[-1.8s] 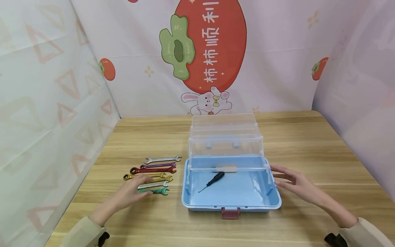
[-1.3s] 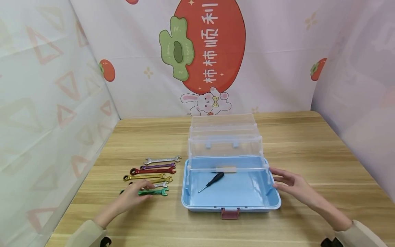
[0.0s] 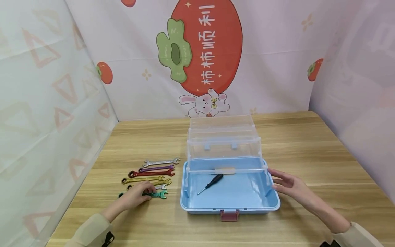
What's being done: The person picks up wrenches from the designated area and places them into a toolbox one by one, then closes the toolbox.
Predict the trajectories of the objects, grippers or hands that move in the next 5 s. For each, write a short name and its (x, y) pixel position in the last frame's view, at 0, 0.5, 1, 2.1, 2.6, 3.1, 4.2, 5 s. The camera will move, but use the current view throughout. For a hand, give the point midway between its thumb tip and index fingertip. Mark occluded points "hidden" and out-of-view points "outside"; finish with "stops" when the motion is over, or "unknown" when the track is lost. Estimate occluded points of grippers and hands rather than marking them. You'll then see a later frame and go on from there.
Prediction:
green ratchet wrench: (144, 195) (147, 196) (148, 192) (168, 166) (180, 160) (196, 154) (223, 155) (224, 156)
left hand: (153, 197) (154, 198) (154, 195) (174, 168) (187, 161) (202, 156) (231, 158) (234, 158)

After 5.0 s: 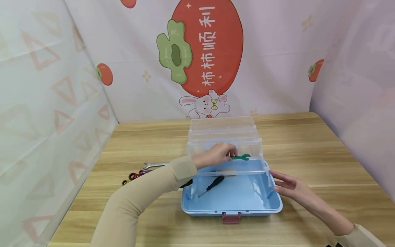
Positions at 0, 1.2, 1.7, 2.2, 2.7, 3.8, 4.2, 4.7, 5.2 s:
left hand: (235, 159) (233, 158) (231, 158) (225, 157) (209, 156) (176, 166) (169, 173) (162, 182) (158, 189)

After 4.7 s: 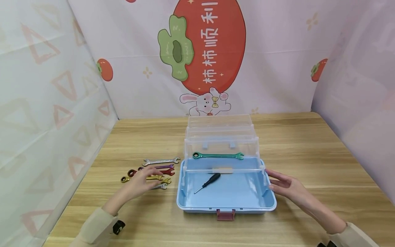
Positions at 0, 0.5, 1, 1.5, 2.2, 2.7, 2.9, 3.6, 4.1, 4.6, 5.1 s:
small silver wrench: (154, 187) (154, 187) (150, 187) (149, 188) (150, 188) (149, 188) (149, 188) (149, 189) (150, 189) (151, 183) (154, 173)
left hand: (161, 180) (156, 187) (154, 190) (152, 190) (151, 191) (152, 193) (151, 192) (151, 192) (152, 192) (151, 186) (155, 177)

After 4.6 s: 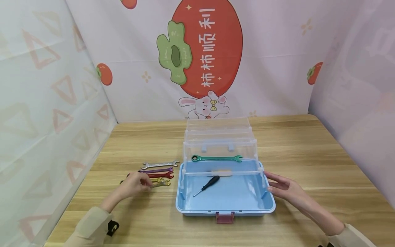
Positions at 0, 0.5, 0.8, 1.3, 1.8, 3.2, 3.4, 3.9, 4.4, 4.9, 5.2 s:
small silver wrench: (151, 186) (154, 176) (160, 169) (179, 156) (198, 153) (207, 163) stops
left hand: (150, 189) (155, 180) (162, 171) (180, 158) (199, 154) (210, 165) stops

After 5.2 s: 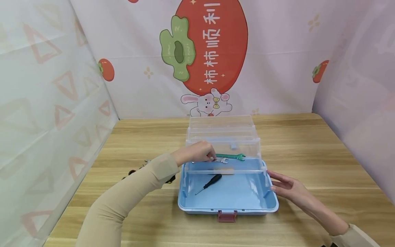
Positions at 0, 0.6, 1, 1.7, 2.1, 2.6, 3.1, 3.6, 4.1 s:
gold ratchet wrench: (163, 183) (163, 183) (163, 183) (163, 183) (163, 183) (163, 183) (163, 183) (155, 183) (154, 182)
left hand: (214, 162) (209, 159) (195, 159) (174, 170) (166, 175) (158, 182) (153, 185) stops

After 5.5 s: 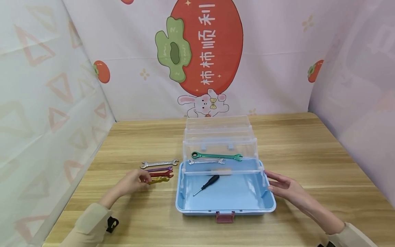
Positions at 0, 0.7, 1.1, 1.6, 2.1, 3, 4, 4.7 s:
gold ratchet wrench: (146, 183) (149, 177) (156, 170) (168, 162) (178, 158) (202, 154) (220, 163) (224, 166)
left hand: (149, 186) (151, 179) (158, 172) (171, 164) (182, 159) (205, 157) (223, 165) (228, 169)

